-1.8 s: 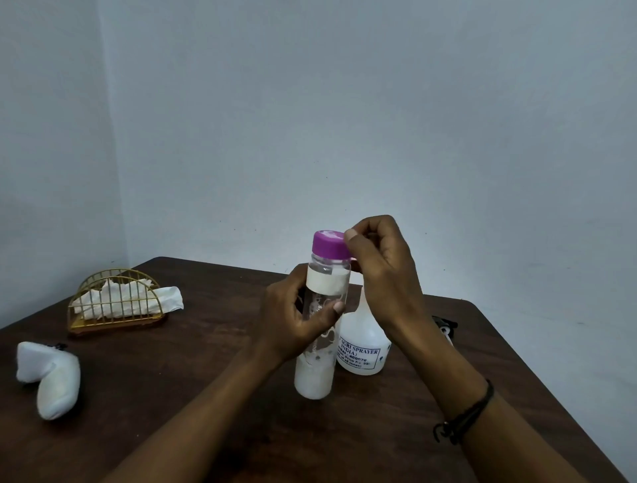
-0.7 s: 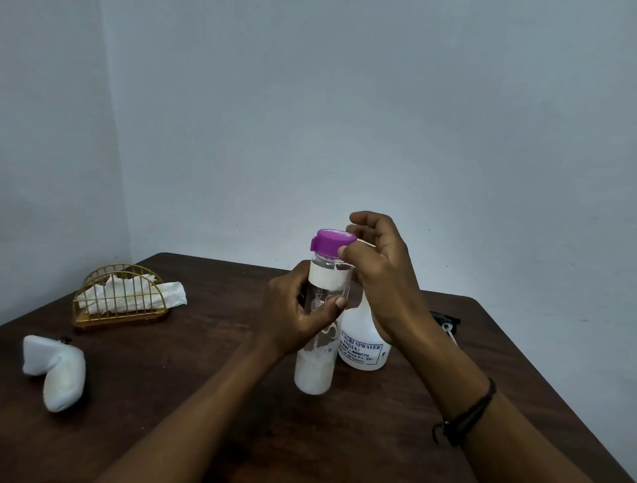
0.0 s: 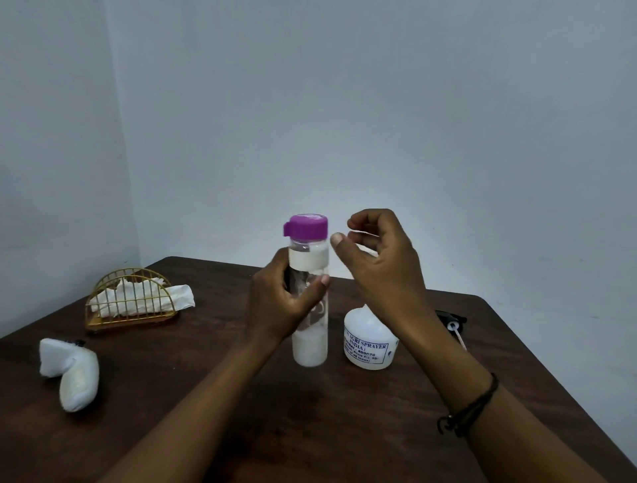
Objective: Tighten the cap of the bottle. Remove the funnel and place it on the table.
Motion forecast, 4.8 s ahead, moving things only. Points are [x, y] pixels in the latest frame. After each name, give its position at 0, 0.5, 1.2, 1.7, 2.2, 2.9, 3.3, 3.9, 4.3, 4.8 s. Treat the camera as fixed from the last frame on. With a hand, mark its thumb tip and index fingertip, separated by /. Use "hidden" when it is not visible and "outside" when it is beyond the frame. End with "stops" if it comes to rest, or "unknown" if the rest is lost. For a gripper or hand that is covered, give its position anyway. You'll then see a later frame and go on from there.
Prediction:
clear plastic bottle: [310, 303] [306, 285] [304, 279] [304, 273] stops
white funnel: [372, 260] [372, 260] [372, 260] [372, 260] [380, 258] [379, 248] stops
left hand: [325, 272]/[309, 255] [324, 264]/[304, 250] [319, 273]/[292, 259] [302, 243]/[295, 244] [350, 231]/[352, 257] [352, 236]/[351, 249] [353, 234]/[353, 249] [354, 236]/[354, 248] [354, 236]/[355, 247] [349, 233]/[349, 243]
right hand: [336, 234]/[352, 217] [358, 234]/[360, 235] [386, 237]/[389, 225] [387, 245]/[398, 231] [387, 255]/[398, 239] [386, 250]/[397, 227] [386, 251]/[397, 229] [390, 251]/[398, 229] [392, 251]/[400, 230] [427, 275]/[430, 270]

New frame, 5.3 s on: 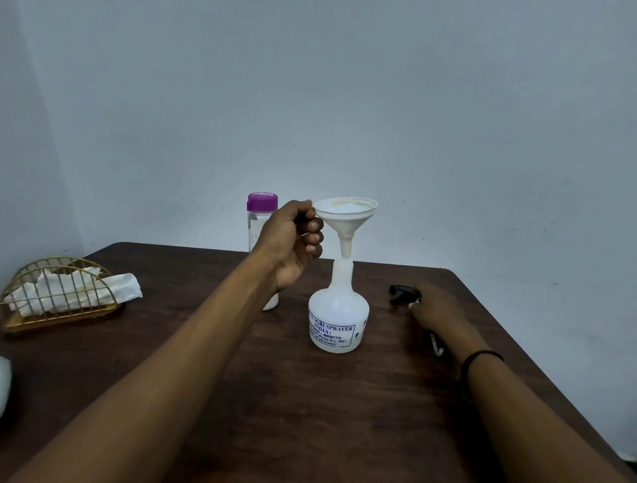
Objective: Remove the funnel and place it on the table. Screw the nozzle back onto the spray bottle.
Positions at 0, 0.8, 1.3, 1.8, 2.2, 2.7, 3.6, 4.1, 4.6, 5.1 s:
white funnel: [346, 216] [228, 196] [212, 269] [221, 288] [202, 289] stops
black spray nozzle with tube: [405, 296] [407, 296] [398, 298] [411, 233] [463, 142] [462, 133] [451, 148] [347, 227] [332, 239] [330, 234]
left hand: [311, 207]/[309, 217] [199, 188]/[181, 193] [187, 262]/[178, 262] [192, 263]/[196, 273] [292, 238]/[278, 267] [350, 288]/[335, 262] [352, 288]/[343, 272] [350, 286]/[344, 272] [352, 283]/[341, 278] [345, 285]/[334, 290]
right hand: [410, 305]/[410, 297] [410, 303]/[414, 299] [405, 305]/[414, 298] [413, 248]/[420, 255] [434, 169]/[449, 167] [422, 160]/[433, 151] [418, 168]/[429, 159] [341, 239]/[345, 227] [328, 263]/[341, 253] [336, 255]/[345, 251]

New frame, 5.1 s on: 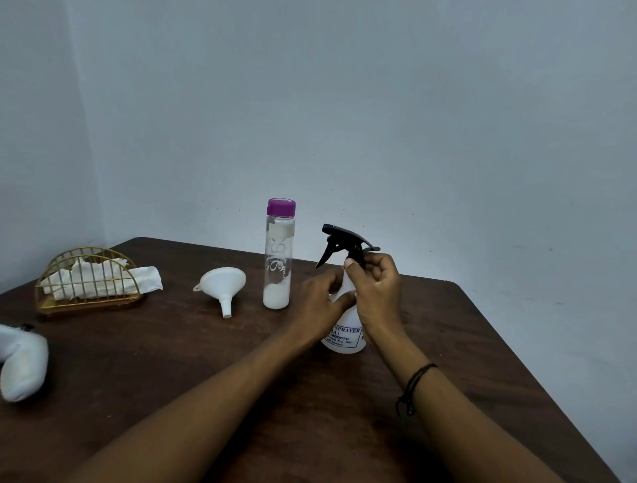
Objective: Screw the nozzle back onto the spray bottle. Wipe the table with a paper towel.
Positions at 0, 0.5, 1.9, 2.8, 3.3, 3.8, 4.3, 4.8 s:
white spray bottle: [345, 318] [345, 318] [345, 320] [346, 326] [362, 328] [506, 413] [588, 440] [461, 349]
black spray nozzle with tube: [345, 242] [353, 241] [350, 242] [348, 247] [371, 244] [417, 306] [432, 336] [449, 255]
left hand: [354, 291]/[344, 294] [355, 288]/[348, 283] [357, 293]/[356, 289] [349, 291]/[353, 291] [353, 310]/[358, 305] [283, 280]/[287, 293] [287, 293]/[296, 301] [306, 301]/[313, 308]
right hand: [348, 261]/[356, 258] [342, 260]/[357, 260] [346, 263]/[336, 265] [325, 264]/[337, 272] [348, 271]/[348, 262] [396, 355]/[396, 357] [416, 394]/[426, 406] [416, 291]/[412, 278]

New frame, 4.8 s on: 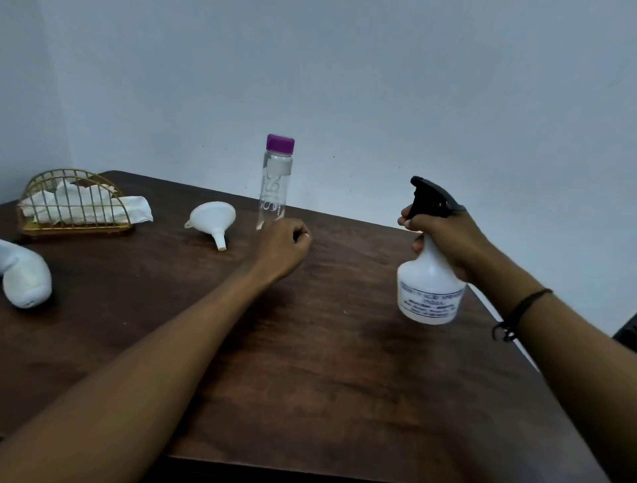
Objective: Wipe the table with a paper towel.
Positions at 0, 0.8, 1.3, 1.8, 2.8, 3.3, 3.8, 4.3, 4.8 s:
white spray bottle: [431, 284] [394, 261] [386, 259] stops
black spray nozzle with tube: [433, 200] [414, 196] [406, 194] stops
white paper towel: [104, 207] [104, 207] [104, 207] [104, 207] [108, 196] [139, 190] [168, 188] [211, 210] [291, 303]
left hand: [305, 232]/[310, 239] [323, 238]/[325, 234] [301, 207]/[301, 207] [150, 189]/[154, 184] [136, 208]/[129, 186] [139, 214]/[122, 180] [143, 199]/[130, 186] [183, 203]/[186, 187] [255, 285]/[280, 282]
right hand: [407, 225]/[404, 213] [379, 205]/[396, 205] [307, 231]/[306, 216] [161, 188]/[162, 197] [147, 192]/[143, 198] [165, 182]/[155, 180] [202, 176]/[185, 170] [243, 207]/[226, 199] [304, 319]/[299, 318]

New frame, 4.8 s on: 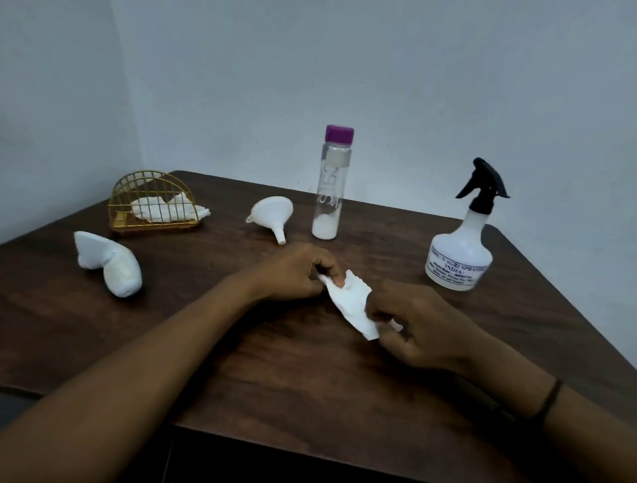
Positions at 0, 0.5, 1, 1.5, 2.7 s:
white paper towel: [356, 303] [380, 289] [303, 320] [436, 323] [584, 475]
left hand: [320, 284]/[345, 281] [301, 258]/[327, 251] [303, 257]/[322, 248] [397, 289]/[425, 298] outside
right hand: [375, 321]/[368, 319] [387, 299]/[368, 295] [339, 345]/[311, 332] [479, 356]/[460, 347] outside

